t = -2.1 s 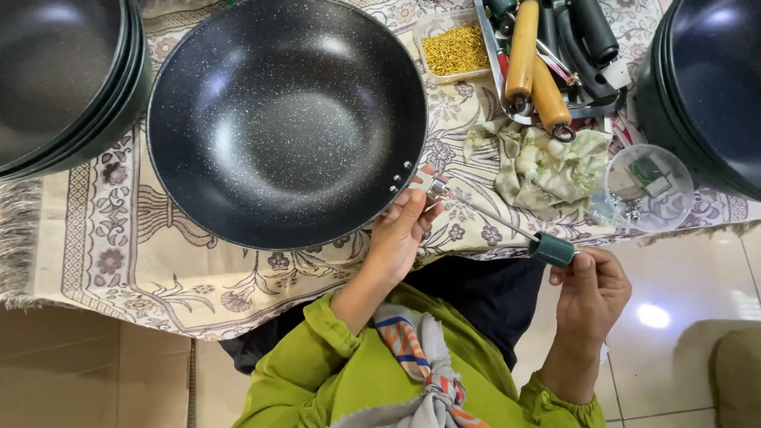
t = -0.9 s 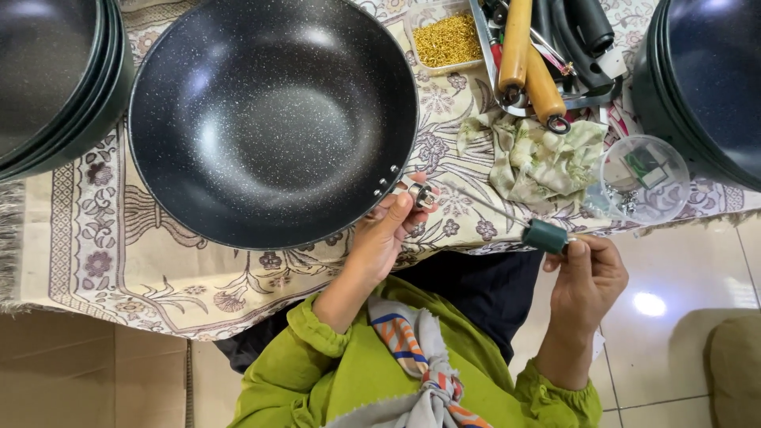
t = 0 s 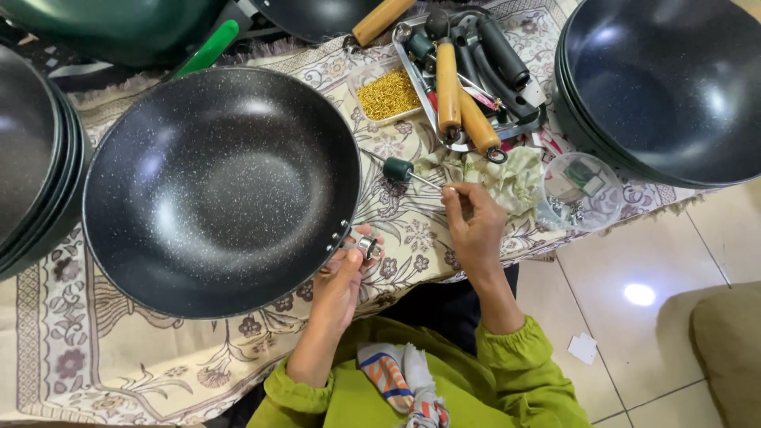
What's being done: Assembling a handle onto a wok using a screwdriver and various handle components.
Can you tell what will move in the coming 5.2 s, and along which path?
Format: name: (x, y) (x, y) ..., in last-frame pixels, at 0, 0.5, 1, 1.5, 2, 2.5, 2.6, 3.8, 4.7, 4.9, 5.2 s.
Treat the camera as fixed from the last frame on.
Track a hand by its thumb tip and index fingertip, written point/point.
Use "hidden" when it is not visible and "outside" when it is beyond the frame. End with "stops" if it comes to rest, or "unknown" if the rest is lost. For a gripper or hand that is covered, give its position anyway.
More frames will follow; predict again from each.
black tubular handle grip: (502, 51) (502, 51) (490, 39) (491, 12) (461, 194) (460, 248) (460, 250) (471, 267) (443, 279) (440, 279) (431, 277)
left hand: (356, 248)/(365, 224) (357, 253)/(365, 227) (360, 257)/(373, 234) (359, 255)/(373, 233) (364, 255)/(369, 235) (364, 253)/(361, 243) (364, 253)/(361, 243) (369, 252)/(368, 240) (371, 248)/(369, 234) stops
right hand: (447, 187)/(447, 190) (473, 142)/(482, 138) (498, 68)/(517, 43) (504, 38)/(512, 19) (465, 226)/(469, 187) (459, 270)/(460, 234) (462, 270)/(462, 234) (477, 287)/(492, 259) (443, 292)/(457, 271) (438, 293)/(453, 269) (427, 291)/(443, 270)

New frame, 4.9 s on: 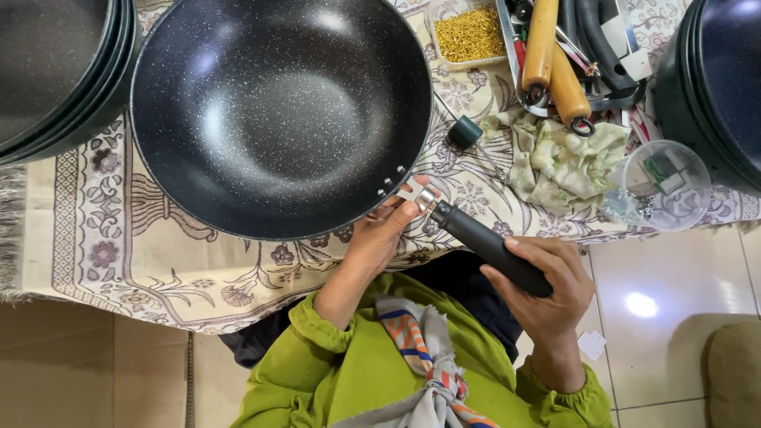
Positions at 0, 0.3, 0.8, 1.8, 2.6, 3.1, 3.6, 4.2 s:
black speckled wok: (282, 112) (281, 111) (282, 113) (273, 112) (274, 104) stops
long metal eye bolt: (472, 141) (472, 141) (472, 141) (472, 141) (472, 141) (472, 141) (472, 141) (562, 152)
dark green handle end cap: (464, 133) (464, 133) (464, 133) (464, 133) (464, 133) (464, 133) (464, 132) (559, 167)
black tubular handle grip: (492, 248) (483, 245) (480, 243) (464, 240) (463, 242) (459, 244) (459, 243) (463, 231)
silver handle collar: (426, 200) (424, 198) (424, 199) (414, 201) (408, 201) (403, 200) (403, 201) (406, 193)
left hand: (419, 202)/(417, 186) (417, 203)/(419, 182) (415, 197)/(418, 183) (444, 232)/(451, 203) (458, 249)/(465, 221) (450, 247)/(461, 221) (451, 249)/(461, 222) (454, 237)/(463, 210)
right hand: (485, 263)/(510, 241) (475, 258)/(499, 240) (471, 257)/(490, 234) (456, 249)/(473, 227) (487, 313)/(486, 237) (482, 174)/(496, 152) (489, 166)/(493, 163) (569, 211)/(584, 180)

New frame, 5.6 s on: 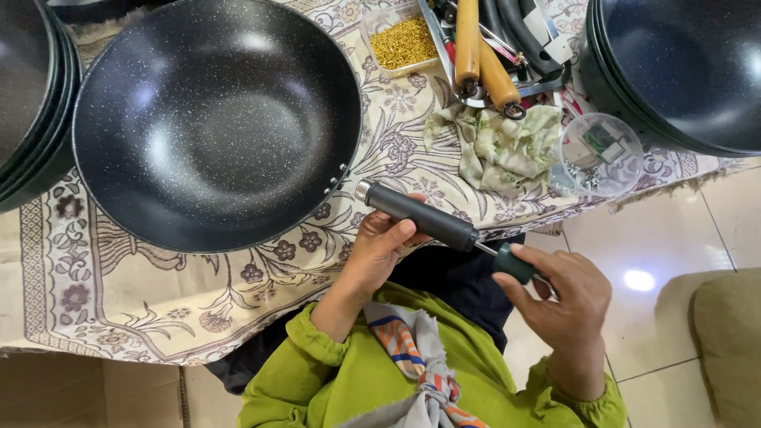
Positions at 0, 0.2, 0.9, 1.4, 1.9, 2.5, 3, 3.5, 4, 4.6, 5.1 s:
long metal eye bolt: (487, 250) (520, 272) (518, 271) stops
dark green handle end cap: (515, 263) (491, 251) (486, 252) stops
left hand: (413, 225)/(422, 201) (413, 223)/(420, 195) (450, 238)/(451, 207) (469, 254)/(464, 212) (467, 252)/(456, 214) (464, 254)/(457, 218) (466, 255)/(457, 215) (466, 254)/(457, 214) (461, 253)/(453, 207) (468, 258)/(455, 202) (467, 259)/(456, 205)
right hand: (495, 278)/(517, 251) (472, 261)/(494, 233) (469, 260)/(491, 237) (458, 263)/(489, 224) (513, 279)/(531, 263) (525, 279)/(531, 253) (520, 278)/(530, 264) (521, 276)/(527, 269) (517, 280)/(525, 255) (517, 285)/(525, 259) (515, 287)/(540, 263)

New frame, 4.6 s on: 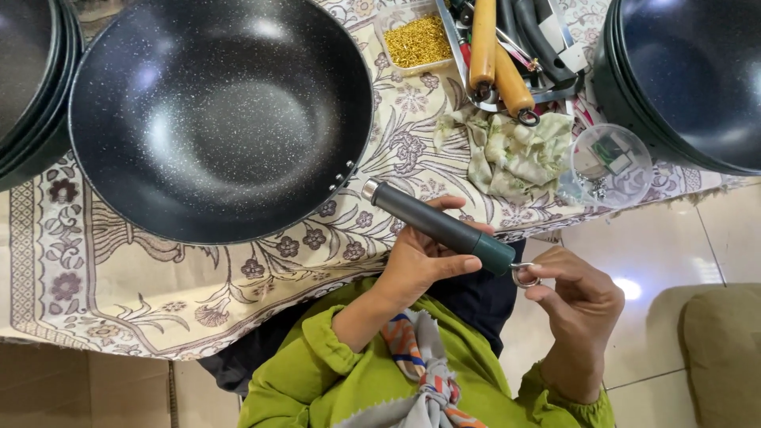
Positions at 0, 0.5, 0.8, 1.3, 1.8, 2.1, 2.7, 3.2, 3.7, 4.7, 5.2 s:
left hand: (477, 265)/(465, 207) (475, 265)/(466, 210) (478, 267)/(464, 204) (476, 266)/(466, 211) (475, 266)/(466, 210) (474, 267)/(465, 212) (473, 267)/(464, 210) (473, 268)/(463, 212) (473, 267)/(464, 210) (387, 199)/(405, 186) (365, 191)/(371, 194)
right hand: (524, 293)/(533, 268) (520, 295)/(547, 273) (534, 277)/(527, 266) (514, 294)/(532, 278) (519, 290)/(532, 260) (515, 292)/(533, 278) (520, 284)/(532, 261) (509, 293)/(525, 277) (524, 283)/(526, 261) (473, 276)/(484, 246) (476, 275)/(493, 237)

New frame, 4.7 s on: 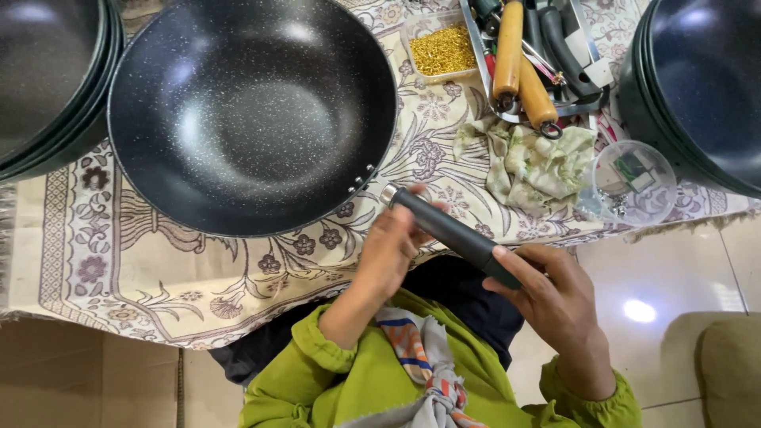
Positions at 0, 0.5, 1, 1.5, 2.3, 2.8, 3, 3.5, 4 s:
dark green handle end cap: (504, 266) (514, 262) (515, 256) (514, 256) (512, 251) (515, 254) stops
black tubular handle grip: (444, 227) (451, 221) (451, 218) stops
left hand: (408, 199)/(426, 188) (386, 190)/(392, 194) (419, 211)/(429, 184) (467, 237)/(473, 206) (469, 232)/(472, 202) (499, 257)/(496, 215) stops
right hand: (490, 282)/(504, 251) (494, 281)/(514, 243) (495, 275)/(515, 235) (489, 269)/(514, 222) (509, 269)/(527, 239) (509, 272)/(535, 237) (533, 289)/(561, 255) (562, 266)/(536, 286) (525, 290)/(562, 259)

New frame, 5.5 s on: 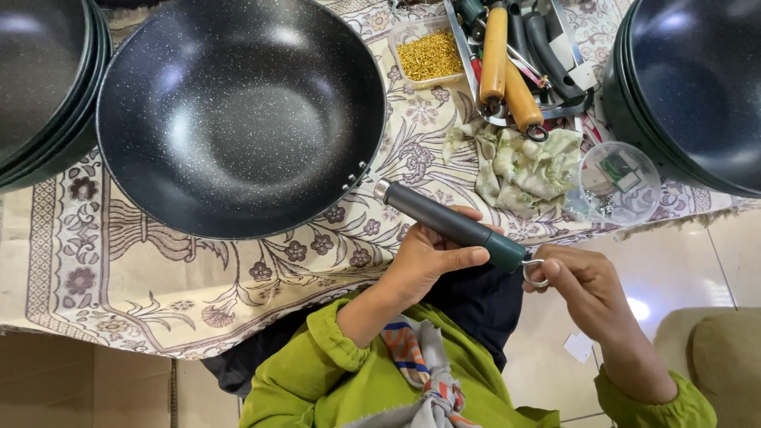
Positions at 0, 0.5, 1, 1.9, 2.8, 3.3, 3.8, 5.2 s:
left hand: (484, 256)/(482, 220) (485, 257)/(483, 219) (487, 257)/(484, 221) (487, 259)/(482, 222) (486, 258)/(481, 222) (487, 256)/(483, 221) (486, 259)/(479, 223) (371, 191)/(394, 176)
right hand: (546, 262)/(529, 288) (515, 288)/(542, 261) (547, 262)/(539, 259) (541, 270)/(526, 291) (525, 303)/(543, 250) (523, 294)/(551, 266) (535, 286)/(532, 260) (494, 278)/(501, 237)

